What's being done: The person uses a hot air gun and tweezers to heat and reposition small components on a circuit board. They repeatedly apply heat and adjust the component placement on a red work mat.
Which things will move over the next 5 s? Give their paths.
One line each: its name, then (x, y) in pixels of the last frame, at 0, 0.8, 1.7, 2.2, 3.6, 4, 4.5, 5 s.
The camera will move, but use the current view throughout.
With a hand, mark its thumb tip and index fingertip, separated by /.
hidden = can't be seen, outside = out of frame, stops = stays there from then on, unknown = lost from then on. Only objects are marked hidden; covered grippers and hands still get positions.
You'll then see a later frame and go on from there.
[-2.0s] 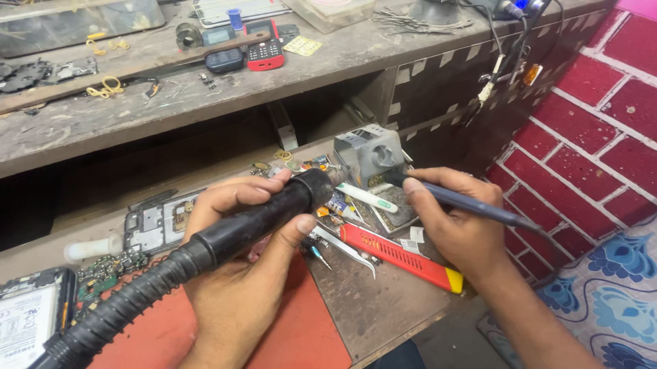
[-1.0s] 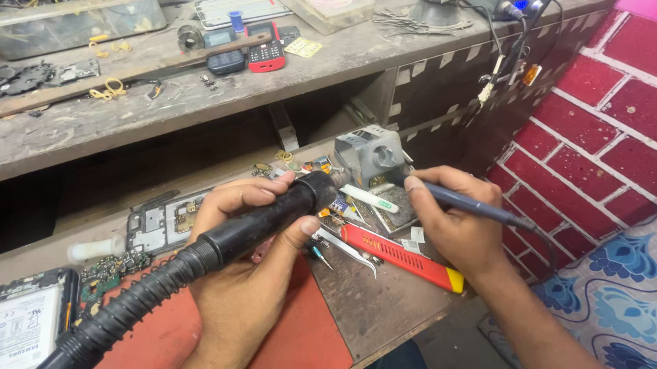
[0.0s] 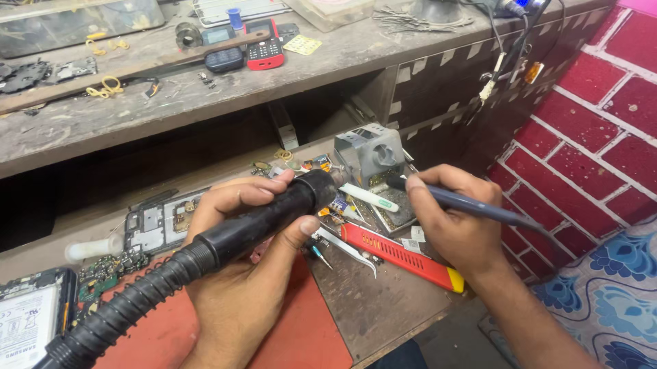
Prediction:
black hot air gun with ribbed hose: (247, 228) (244, 227) (245, 226) (240, 221) (21, 275) (40, 276) (36, 280) (46, 278)
blue soldering iron: (462, 202) (470, 194) (495, 194) (523, 183) (345, 231) (344, 230) (342, 232) (340, 234)
left hand: (311, 222)/(270, 198) (310, 224)/(268, 197) (309, 221)/(268, 199) (305, 218)/(261, 192) (118, 256)/(50, 240) (131, 262)/(65, 237) (127, 260)/(62, 237) (135, 264)/(72, 241)
right hand: (417, 181)/(416, 183) (420, 179)/(412, 180) (449, 172)/(443, 181) (507, 160)/(489, 174) (291, 243)/(290, 234) (294, 245)/(291, 237) (291, 246)/(288, 236) (291, 250)/(288, 239)

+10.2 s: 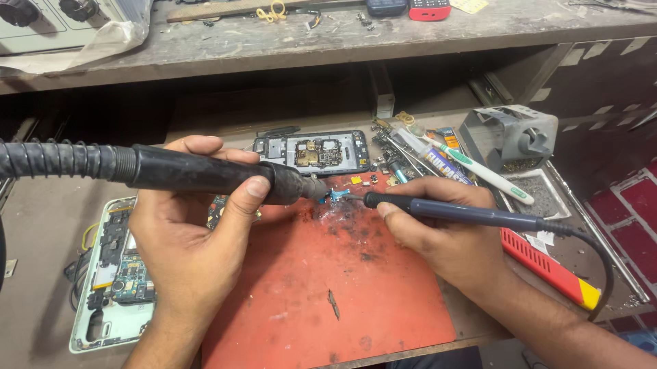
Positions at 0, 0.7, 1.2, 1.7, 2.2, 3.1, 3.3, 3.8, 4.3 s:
black hot air gun with ribbed hose: (193, 172) (194, 173) (194, 173) (195, 175) (196, 174) (195, 175) (194, 175) (180, 173) (178, 172)
left hand: (259, 181)/(217, 149) (259, 182)/(216, 142) (259, 184)/(214, 144) (258, 191)/(217, 152) (262, 183)/(217, 142) (260, 179)/(220, 143) (259, 183)/(216, 142) (247, 185)/(204, 146) (250, 177)/(203, 136)
right hand: (389, 211)/(388, 204) (389, 211)/(386, 204) (392, 209)/(390, 206) (393, 210)/(394, 203) (395, 211)/(394, 205) (390, 210)/(390, 206) (390, 212)/(390, 207) (390, 212)/(388, 199) (386, 205)/(378, 191)

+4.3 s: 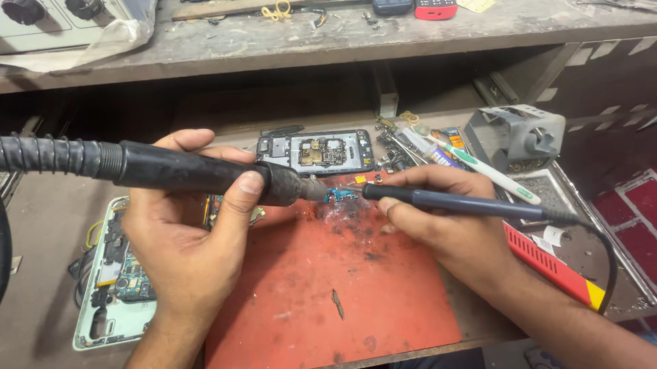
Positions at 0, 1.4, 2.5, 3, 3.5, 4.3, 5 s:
blue soldering iron: (448, 202) (441, 205) (441, 205) (443, 205) (443, 205) (433, 204) (434, 205)
right hand: (390, 205)/(382, 191) (383, 208)/(380, 198) (386, 211)/(385, 204) (385, 210)/(384, 203) (387, 211)/(385, 201) (378, 208)/(377, 200) (380, 210)/(378, 200)

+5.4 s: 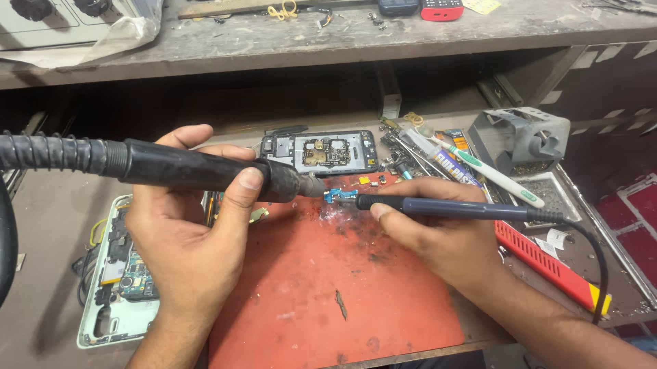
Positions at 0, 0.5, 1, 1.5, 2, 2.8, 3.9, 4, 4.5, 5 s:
blue soldering iron: (437, 207) (438, 207) (438, 207) (438, 208) (443, 207) (442, 205) (446, 208) (446, 208) (472, 205) (491, 202)
right hand: (382, 211)/(382, 204) (381, 211)/(380, 204) (383, 211)/(382, 203) (381, 213)/(381, 204) (386, 212)/(383, 203) (387, 209)/(384, 201) (389, 211)/(388, 205) (388, 210)/(387, 203) (408, 198)/(406, 186) (424, 181)/(431, 167)

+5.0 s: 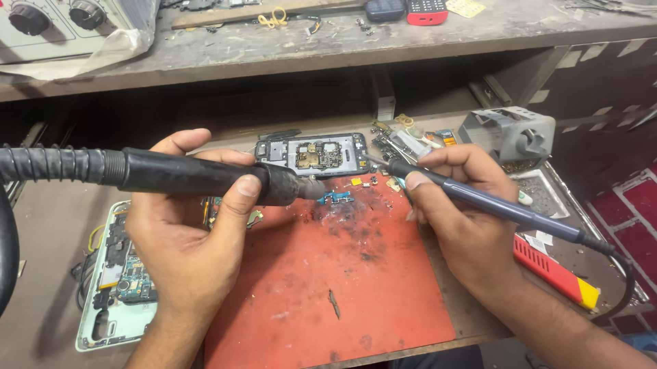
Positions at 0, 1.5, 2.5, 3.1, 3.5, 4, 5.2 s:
black hot air gun with ribbed hose: (185, 175) (338, 129) (350, 130) (265, 122) (213, 140) (207, 145) (197, 167)
blue soldering iron: (477, 200) outside (594, 172) (614, 165) stops
straight metal tweezers: (404, 153) (404, 153) (404, 153) (404, 153) (419, 160) (435, 106) (454, 99)
left hand: (252, 177)/(205, 139) (411, 150)/(375, 102) (417, 154)/(384, 106) (339, 142)/(301, 97) (285, 152)/(242, 112) (278, 154)/(231, 115) (267, 173)/(223, 138)
right hand: (415, 181)/(422, 167) (611, 119)/(618, 127) (519, 172)/(550, 193) (419, 190)/(426, 186) (417, 181)/(435, 174) (441, 135)/(442, 149) (448, 139)/(433, 129)

